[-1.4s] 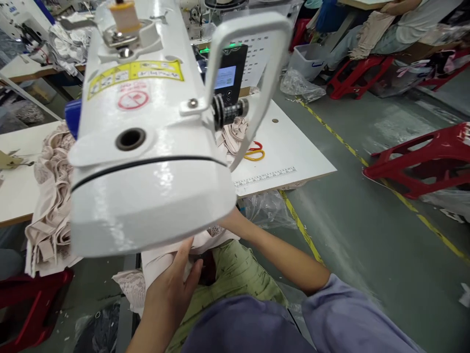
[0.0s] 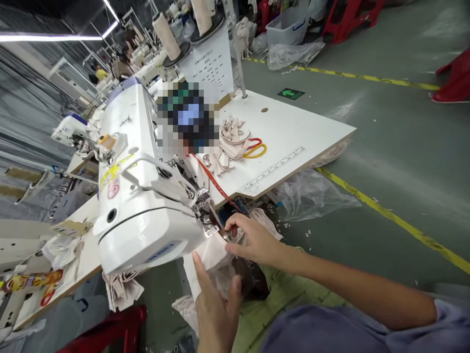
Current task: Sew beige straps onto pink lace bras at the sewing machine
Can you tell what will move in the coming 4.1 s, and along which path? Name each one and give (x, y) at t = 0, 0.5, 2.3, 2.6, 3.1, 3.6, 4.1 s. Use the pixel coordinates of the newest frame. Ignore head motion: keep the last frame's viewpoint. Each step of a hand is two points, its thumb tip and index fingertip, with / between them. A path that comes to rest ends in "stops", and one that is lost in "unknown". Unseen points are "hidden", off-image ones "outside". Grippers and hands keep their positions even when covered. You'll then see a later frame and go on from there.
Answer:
pink lace bra: (217, 253) (262, 270) (296, 312) (261, 225) (244, 255) (282, 290) (274, 256)
right hand: (225, 245)/(227, 232) (261, 255)/(262, 262) (345, 292)/(306, 279) unknown

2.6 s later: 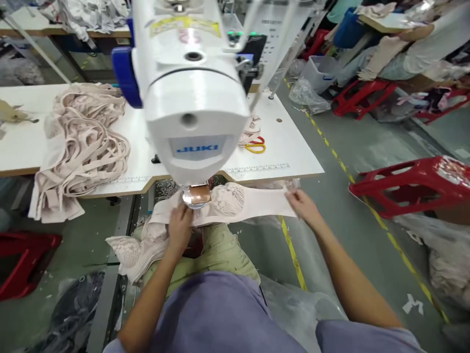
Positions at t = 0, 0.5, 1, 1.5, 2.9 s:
pink lace bra: (229, 202) (202, 218) (222, 249) (226, 227) (208, 221)
beige bra strap: hidden hidden hidden (223, 134) (207, 193)
left hand: (188, 222)/(192, 210) (125, 258)/(127, 267) (212, 225)/(210, 229) (225, 227)/(216, 240) (195, 202)/(197, 193)

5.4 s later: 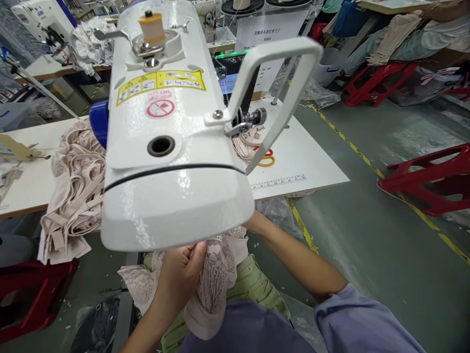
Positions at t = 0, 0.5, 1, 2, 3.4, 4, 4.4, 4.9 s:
pink lace bra: (214, 275) (215, 270) (219, 267) (224, 254) (225, 244) (228, 243) (216, 247) (214, 256)
beige bra strap: hidden hidden hidden (199, 226) hidden (208, 221) (198, 218) (203, 216)
left hand: (205, 241)/(211, 233) (206, 240)/(213, 233) (205, 242)/(210, 232) (208, 249)/(210, 236) (216, 247)/(214, 227) (217, 247)/(216, 225) (182, 242)/(173, 226) (188, 238)/(185, 239)

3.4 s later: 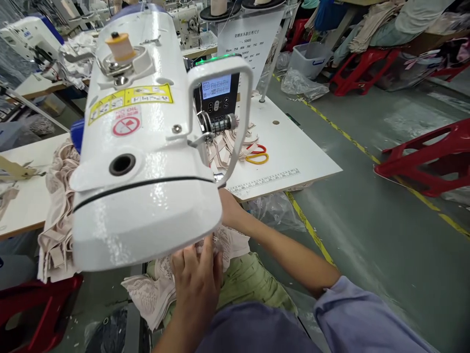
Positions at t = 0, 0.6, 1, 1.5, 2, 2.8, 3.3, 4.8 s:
pink lace bra: (222, 247) (226, 246) (214, 250) (213, 259) (211, 260) (251, 279) (228, 261) (228, 278)
beige bra strap: hidden (204, 225) (195, 223) (199, 220) (200, 215) (240, 231) hidden (219, 279)
left hand: (214, 251)/(210, 230) (215, 250)/(211, 229) (180, 249)/(170, 233) (185, 244)/(183, 246) (188, 242)/(178, 238) (233, 280)/(235, 289) (167, 264)/(167, 259) (212, 287)/(217, 289)

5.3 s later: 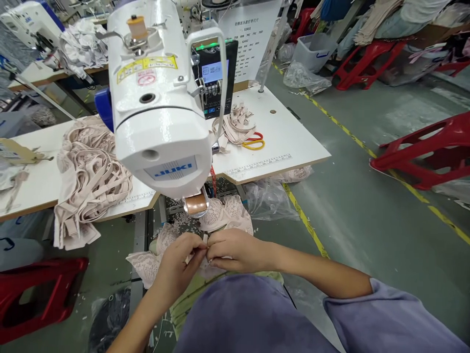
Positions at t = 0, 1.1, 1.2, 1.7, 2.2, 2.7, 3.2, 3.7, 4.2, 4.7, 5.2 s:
pink lace bra: (224, 226) (220, 230) (220, 229) (218, 235) (218, 228) (218, 229) (212, 224) (205, 226) (211, 223) (213, 217) (215, 217)
beige bra strap: (206, 240) (205, 242) (205, 242) (211, 233) (214, 235) (211, 229) (200, 204) (201, 209) (206, 202) hidden hidden
left hand: (203, 248)/(207, 251) (200, 238)/(205, 243) (201, 237)/(207, 240) (205, 243)/(210, 240) (208, 240)/(213, 238) (206, 230)/(206, 238) (181, 219)/(193, 208) (182, 218)/(195, 207) (191, 218)/(197, 204) stops
right hand: (212, 263)/(211, 266) (208, 246)/(204, 253) (208, 245)/(205, 251) (213, 229)/(217, 238) (217, 237)/(213, 242) (213, 225)/(212, 230) (203, 200)/(211, 208) (206, 204)/(197, 202) (210, 204)/(200, 193) (205, 193)/(193, 187) (204, 192)/(194, 186)

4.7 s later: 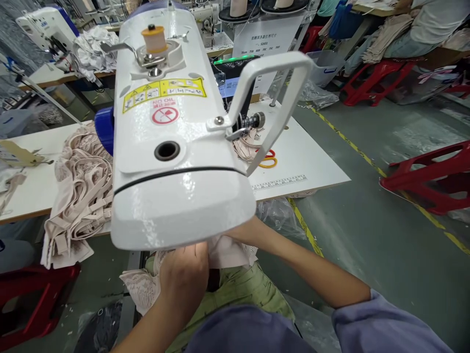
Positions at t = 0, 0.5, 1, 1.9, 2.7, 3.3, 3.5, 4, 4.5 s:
red and yellow handled scissors: (267, 159) (267, 159) (267, 159) (267, 159) (267, 159) (267, 159) (267, 159) (266, 176) (248, 289)
pink lace bra: (224, 253) (226, 253) (221, 253) (231, 282) (215, 274) (223, 270) (227, 274) (228, 282) (222, 283)
beige bra strap: hidden hidden hidden (220, 260) (194, 266) (199, 263) (204, 257) (202, 266) (204, 276)
left hand: (198, 247)/(204, 233) (200, 247)/(204, 235) (197, 248)/(201, 234) (205, 284)/(209, 291) (183, 266)/(189, 266) (196, 268)/(199, 274) (199, 261)/(198, 274) (201, 271)/(207, 281) (199, 269)/(206, 275)
right hand: (214, 222)/(201, 214) (214, 221)/(202, 213) (214, 223)/(201, 213) (220, 294)/(221, 298) (191, 281)/(189, 277) (200, 275)/(194, 274) (228, 225)/(221, 221) (269, 178)/(268, 169) (254, 302)/(244, 280)

